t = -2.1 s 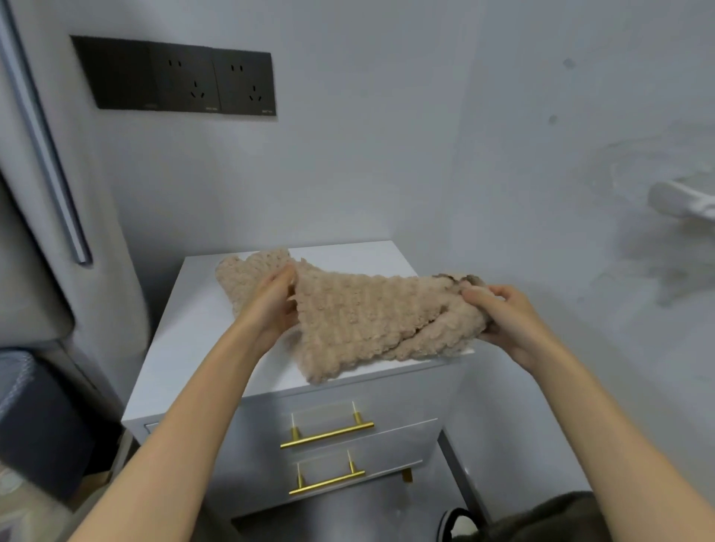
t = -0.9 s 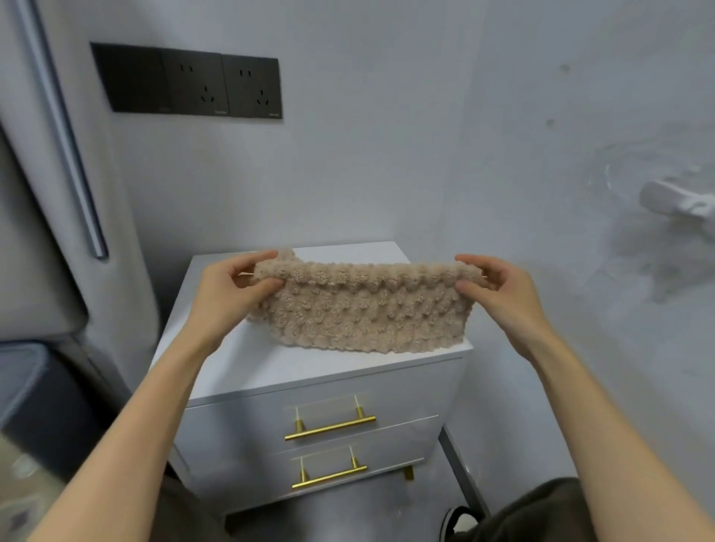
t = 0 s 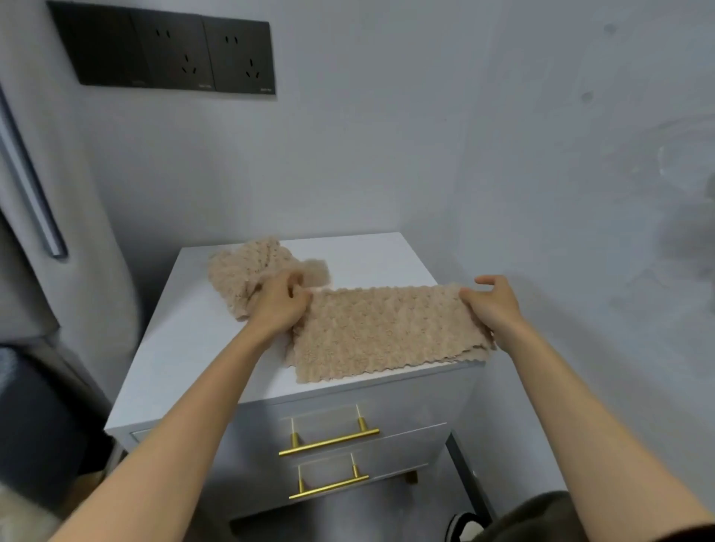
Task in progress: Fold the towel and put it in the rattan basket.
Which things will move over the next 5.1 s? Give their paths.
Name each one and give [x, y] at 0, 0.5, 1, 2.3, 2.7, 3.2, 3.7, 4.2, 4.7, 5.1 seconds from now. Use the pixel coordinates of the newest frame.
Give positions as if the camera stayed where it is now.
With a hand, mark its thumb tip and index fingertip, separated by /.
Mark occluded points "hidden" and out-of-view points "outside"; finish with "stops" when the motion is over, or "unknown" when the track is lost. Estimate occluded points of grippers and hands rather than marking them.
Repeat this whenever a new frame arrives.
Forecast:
beige textured towel: [389, 329] [388, 329] [386, 320] [378, 321] [382, 320] [393, 299] [367, 306] [366, 298] [370, 301] [372, 302]
left hand: [306, 288]/[304, 277] [315, 311]/[281, 338] [299, 288]/[281, 305] [294, 277]/[293, 275] [305, 283]/[290, 296] [340, 311]/[347, 317] [330, 337]/[311, 362] [346, 351]/[348, 321] [336, 353]/[345, 340] [330, 353]/[334, 346]
right hand: [463, 289]/[474, 281] [477, 316]/[488, 333] [487, 305]/[495, 312] [453, 302]/[455, 313] [462, 295]/[461, 300] [446, 235]/[445, 234] [377, 269]/[363, 253] [393, 367]/[390, 343] [420, 350]/[416, 352] [423, 370]/[407, 347]

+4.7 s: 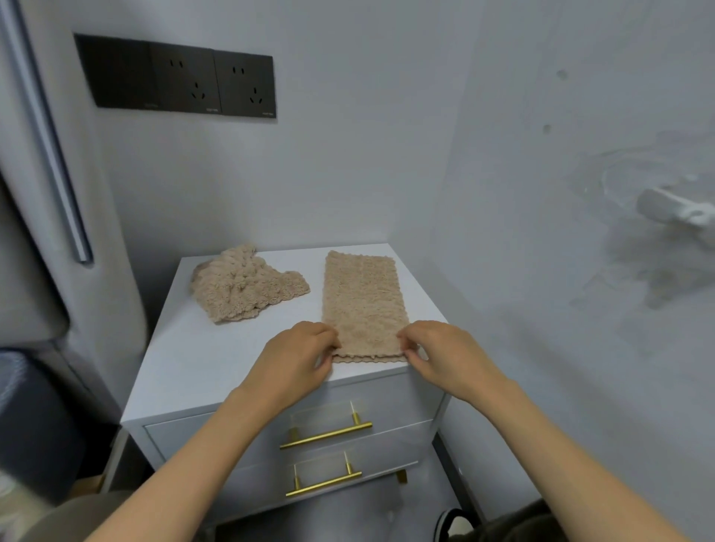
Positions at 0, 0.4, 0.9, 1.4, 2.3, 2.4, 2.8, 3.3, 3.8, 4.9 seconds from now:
left hand: [334, 352]/[342, 340] [328, 351]/[332, 345] [326, 333]/[327, 338] [315, 334]/[327, 316] [333, 336]/[337, 340] [332, 330]/[332, 339] [332, 324]/[323, 326] [341, 335]/[351, 329] [337, 331]/[344, 325] [343, 343]/[358, 330]
right hand: [410, 348]/[406, 350] [412, 366]/[398, 346] [411, 328]/[411, 335] [412, 328]/[401, 321] [406, 335]/[396, 331] [408, 329]/[402, 332] [406, 339]/[409, 339] [388, 356]/[372, 339] [402, 335]/[389, 318] [392, 355]/[374, 333]

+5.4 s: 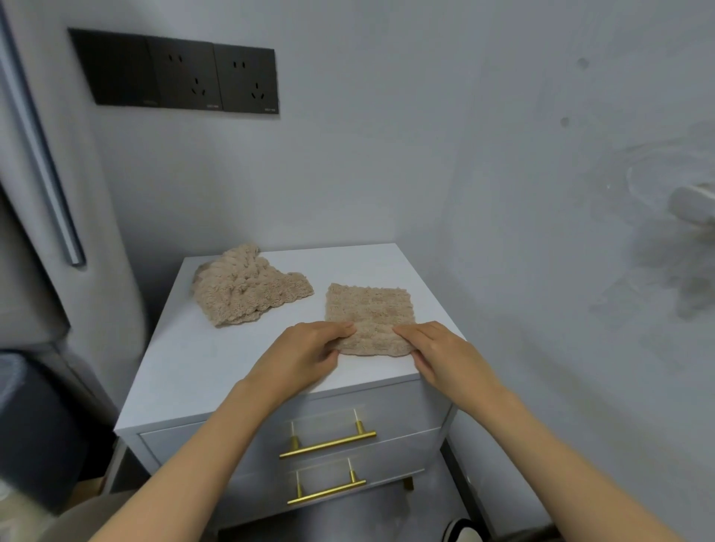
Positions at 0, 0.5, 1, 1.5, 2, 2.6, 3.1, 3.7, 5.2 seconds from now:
beige textured towel: [371, 321] [373, 328] [376, 330] [368, 329] [370, 325] [367, 324] [399, 331] outside outside
left hand: [336, 348]/[356, 325] [332, 322]/[338, 319] [335, 324]/[355, 317] [343, 344]/[357, 315] [334, 315]/[334, 331] [347, 312]/[318, 323] [369, 298]/[370, 300] [594, 342]/[580, 324] outside
right hand: [415, 349]/[394, 325] [412, 327]/[407, 328] [408, 326]/[388, 305] [398, 351]/[377, 327] [403, 318]/[395, 322] [399, 318]/[413, 330] [429, 325]/[440, 329] [643, 416]/[646, 422] outside

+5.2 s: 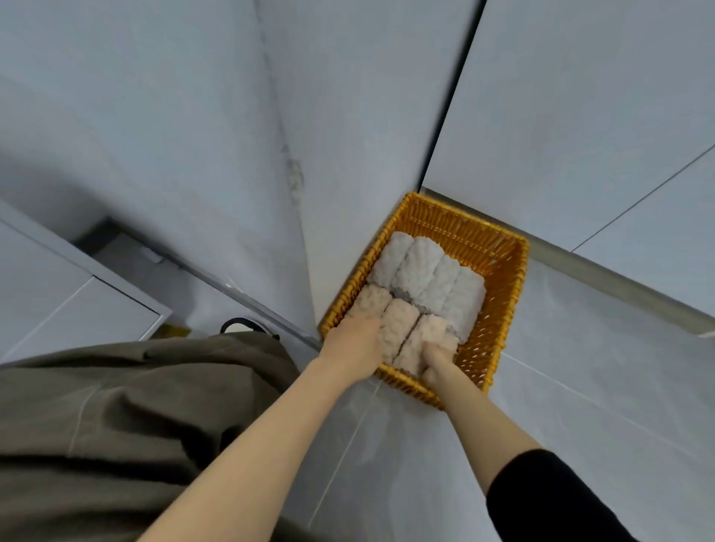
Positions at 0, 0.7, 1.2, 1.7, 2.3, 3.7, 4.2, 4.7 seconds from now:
beige textured towel: [426, 341] [419, 335] [414, 362] [414, 362] hidden hidden hidden hidden
left hand: [375, 338]/[383, 342] [370, 337]/[378, 323] [363, 300]/[367, 283] [195, 242]/[212, 201] unknown
right hand: [424, 345]/[420, 344] [401, 359]/[408, 329] [402, 316]/[396, 310] [279, 266]/[244, 236] unknown

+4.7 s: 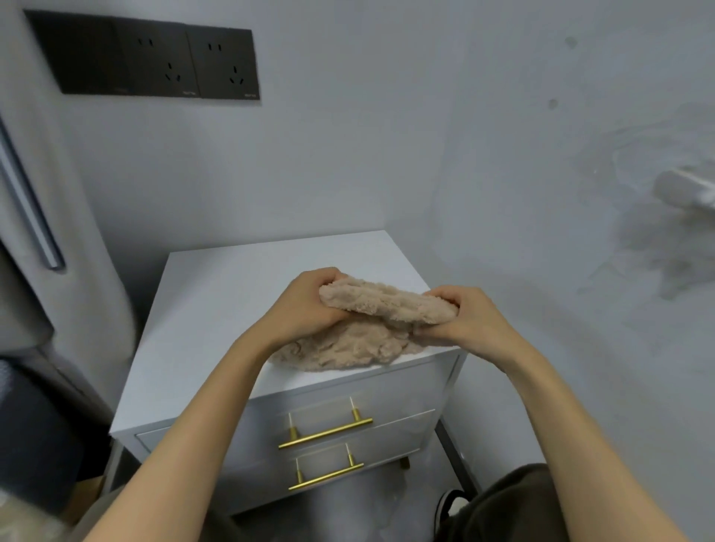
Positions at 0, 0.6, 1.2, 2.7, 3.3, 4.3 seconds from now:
beige textured towel: [366, 324] [356, 342] [350, 283] [365, 345] [366, 347] [361, 331]
left hand: [358, 308]/[347, 301] [297, 283]/[292, 279] [246, 289]/[263, 266] [292, 316]/[274, 325] [294, 319]/[276, 305] [314, 348]/[296, 367]
right hand: [415, 335]/[413, 309] [401, 280]/[405, 287] [400, 279]/[395, 277] [431, 314]/[438, 293] [426, 310]/[441, 324] [374, 248]/[370, 246]

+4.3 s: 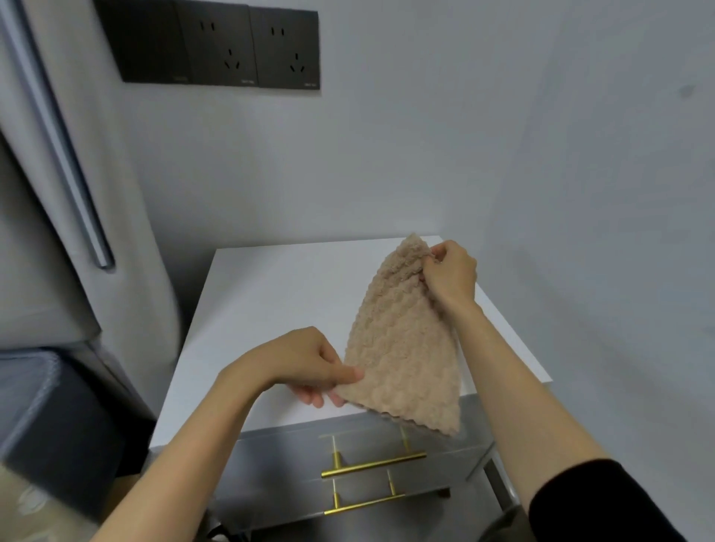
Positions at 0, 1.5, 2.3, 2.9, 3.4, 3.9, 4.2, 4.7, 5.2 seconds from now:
beige textured towel: [402, 341] [409, 324] [421, 321] [420, 319] stops
left hand: [368, 370]/[348, 391] [388, 394]/[394, 349] [382, 349]/[369, 365] [410, 368]/[419, 353] [395, 356]/[403, 342] [386, 337]/[382, 343] [386, 333]/[375, 335] [395, 363]/[414, 344] [395, 346]/[413, 326]
right hand: [432, 257]/[427, 254] [464, 374]/[447, 354] [468, 346]/[481, 349] [458, 380]/[440, 361] [478, 360]/[460, 345] [474, 339]/[473, 342] [475, 341]/[473, 336] [454, 370]/[438, 352] [475, 358]/[449, 334]

